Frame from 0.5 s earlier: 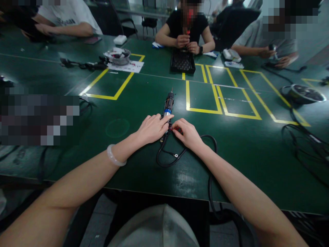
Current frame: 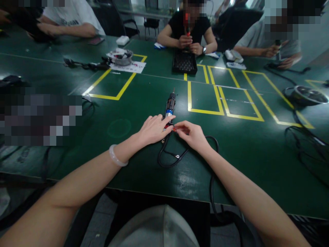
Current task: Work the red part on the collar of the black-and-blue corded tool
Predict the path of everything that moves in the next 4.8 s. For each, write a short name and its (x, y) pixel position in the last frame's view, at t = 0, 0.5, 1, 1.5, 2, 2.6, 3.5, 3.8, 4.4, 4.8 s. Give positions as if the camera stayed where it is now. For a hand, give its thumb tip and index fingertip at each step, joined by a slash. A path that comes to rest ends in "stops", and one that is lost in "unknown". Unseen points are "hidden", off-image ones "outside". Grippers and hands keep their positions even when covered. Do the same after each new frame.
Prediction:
black-and-blue corded electric screwdriver: (169, 112) (164, 110) (126, 92) (116, 88) (134, 97) (170, 109) stops
small red switch part: (171, 128) (160, 123) hidden hidden hidden (178, 127) (177, 126) (176, 126) (171, 124) (169, 123)
left hand: (172, 126)/(174, 116) (162, 124)/(166, 116) (130, 102)/(130, 97) (123, 95)/(121, 95) (144, 111)/(140, 106) (176, 120)/(175, 118) (172, 119)/(175, 115) (173, 119)/(175, 116) (174, 122)/(175, 116) (172, 123)/(174, 116)
right hand: (177, 132)/(174, 129) (185, 125)/(182, 125) (186, 125)/(182, 126) (185, 126)/(182, 127) (185, 126)/(181, 127) (183, 132)/(181, 126) (180, 129)/(178, 127) (179, 128)/(176, 127) (181, 129)/(178, 127) (181, 130)/(178, 128)

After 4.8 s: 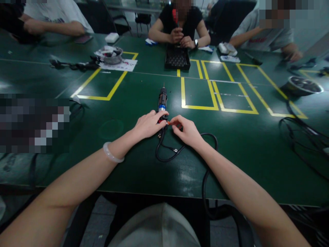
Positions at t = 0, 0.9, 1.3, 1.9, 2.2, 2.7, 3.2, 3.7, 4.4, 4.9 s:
black-and-blue corded electric screwdriver: (162, 107) (132, 100) (138, 103) (144, 106) (148, 108) (170, 108) (170, 108) (170, 108) (170, 109) (165, 108)
small red switch part: (162, 121) hidden hidden hidden (146, 122) (177, 126) (178, 125) (174, 126) (168, 123) (158, 121)
left hand: (165, 121)/(167, 114) (131, 112)/(135, 106) unknown
right hand: (174, 128)/(171, 126) (180, 122)/(177, 122) (180, 122)/(177, 123) (181, 122)/(177, 123) (178, 124)/(175, 123) (178, 128)/(177, 125) (179, 127)/(178, 125) (176, 128)/(175, 127) (177, 126)/(176, 126) (179, 124)/(178, 124)

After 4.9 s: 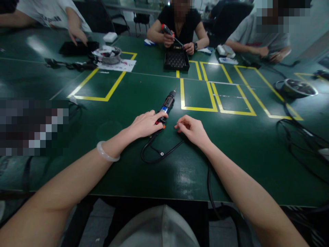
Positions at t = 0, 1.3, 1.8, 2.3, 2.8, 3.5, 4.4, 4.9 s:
black-and-blue corded electric screwdriver: (165, 110) hidden (162, 109) (164, 109) (163, 110) (163, 110) (110, 91) (106, 89)
small red switch part: (158, 123) hidden (164, 124) (176, 125) (171, 127) (162, 125) hidden hidden
right hand: (179, 126)/(178, 126) (179, 125)/(176, 125) (173, 132)/(172, 128) (180, 128)/(176, 128) (173, 129)/(171, 130) (174, 129)/(172, 126) (179, 122)/(177, 123) (179, 124)/(176, 125)

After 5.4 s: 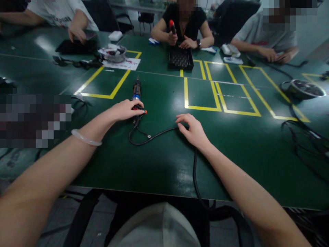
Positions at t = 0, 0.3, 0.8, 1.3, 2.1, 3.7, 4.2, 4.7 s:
black-and-blue corded electric screwdriver: (137, 97) (161, 104) (171, 108) (171, 108) (170, 108) (123, 90) (136, 97) (162, 105)
small red switch part: (136, 108) (161, 118) (190, 122) (176, 126) (175, 125) hidden (137, 110) (165, 119)
left hand: (147, 113)/(145, 109) (169, 121)/(166, 115) (173, 119)/(175, 112) (172, 118)/(175, 112) (173, 121)/(174, 113) (127, 103)/(128, 98) (142, 112)/(141, 108) (172, 121)/(167, 115)
right hand: (180, 125)/(177, 125) (178, 130)/(175, 125) (191, 124)/(189, 123) (179, 128)/(179, 128) (178, 130)/(175, 127) (181, 126)/(179, 126) (182, 124)/(180, 125) (184, 123)/(182, 122)

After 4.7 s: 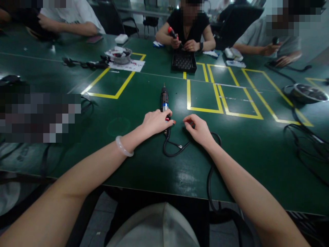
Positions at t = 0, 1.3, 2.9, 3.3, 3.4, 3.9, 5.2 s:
black-and-blue corded electric screwdriver: (165, 106) (170, 106) (135, 93) (120, 89) (121, 89) (142, 100) (176, 108)
small red switch part: (168, 119) (176, 122) hidden hidden hidden (142, 111) (183, 124)
left hand: (174, 121)/(170, 116) (171, 116)/(174, 110) (135, 105)/(137, 98) (123, 98)/(124, 94) (124, 100)/(125, 96) (149, 114)/(147, 110) (178, 120)/(180, 115)
right hand: (187, 124)/(184, 123) (181, 126)/(178, 126) (183, 124)/(180, 123) (183, 125)/(179, 123) (183, 125)/(180, 123) (183, 125)/(179, 123) (184, 126)/(184, 126)

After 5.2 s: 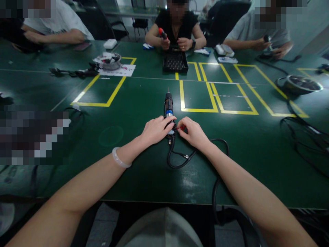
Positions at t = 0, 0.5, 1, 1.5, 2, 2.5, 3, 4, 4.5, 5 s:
black-and-blue corded electric screwdriver: (170, 112) (170, 112) (169, 112) (168, 113) (158, 111) (119, 97) (132, 102) (162, 112) (166, 112) (165, 112)
small red switch part: (177, 128) (175, 128) (174, 128) (167, 128) (153, 125) hidden hidden (164, 125) (178, 129) (182, 125)
left hand: (172, 124)/(175, 118) (172, 124)/(175, 118) (172, 124)/(175, 118) (172, 127)/(173, 119) (157, 126)/(161, 118) (124, 109)/(124, 103) unknown
right hand: (179, 130)/(179, 130) (179, 130)/(176, 130) (179, 129)/(176, 130) (177, 130)/(176, 130) (178, 129)/(175, 126) (178, 129)/(175, 126) (179, 129)/(175, 126) (179, 133)/(176, 124) (182, 131)/(179, 130) (186, 127)/(184, 126)

